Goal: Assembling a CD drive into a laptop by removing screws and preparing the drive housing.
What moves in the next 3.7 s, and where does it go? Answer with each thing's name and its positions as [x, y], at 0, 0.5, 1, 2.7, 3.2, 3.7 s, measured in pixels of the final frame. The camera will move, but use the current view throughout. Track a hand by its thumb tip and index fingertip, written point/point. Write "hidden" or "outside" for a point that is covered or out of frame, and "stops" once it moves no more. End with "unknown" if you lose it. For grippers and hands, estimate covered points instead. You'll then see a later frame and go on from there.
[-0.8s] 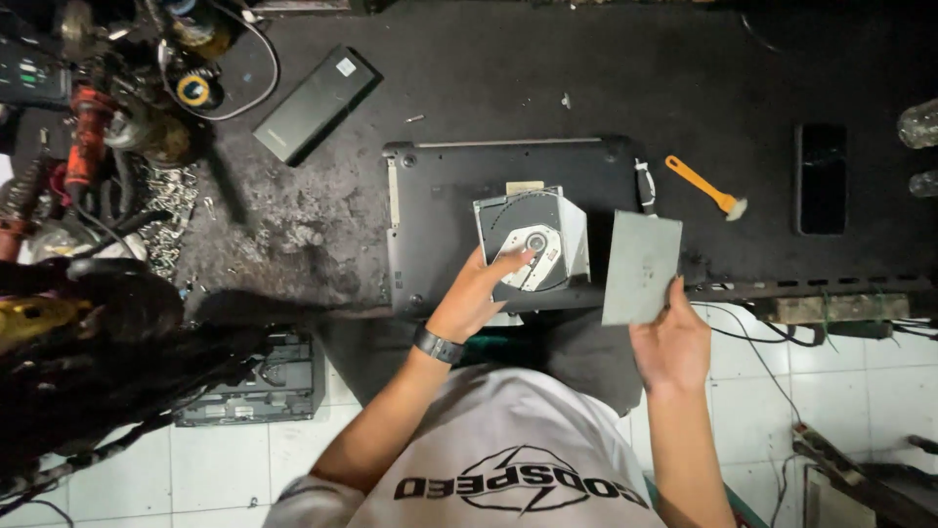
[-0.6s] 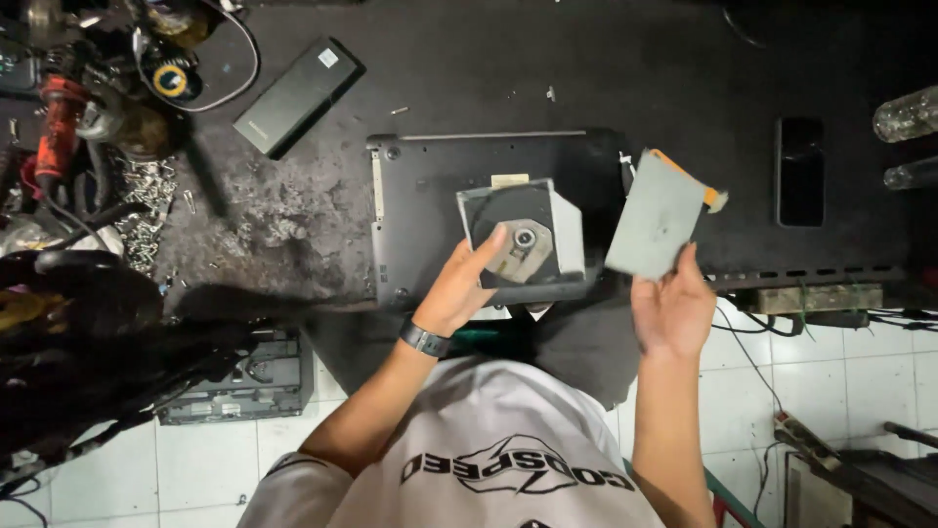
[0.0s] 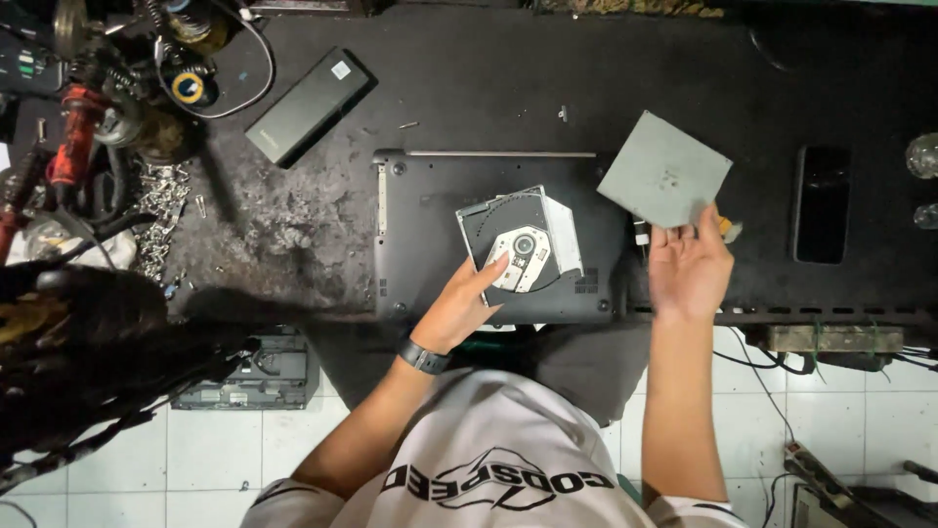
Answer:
open CD drive: [519, 246] [532, 232] [537, 232] [543, 238] stops
gray metal cover plate: [665, 172] [668, 116] [659, 116] stops
right hand: [717, 201]/[707, 187] [711, 133]/[713, 126] [711, 174]/[723, 145] [600, 237]/[604, 215] [599, 238]/[599, 217] [591, 239]/[600, 222]

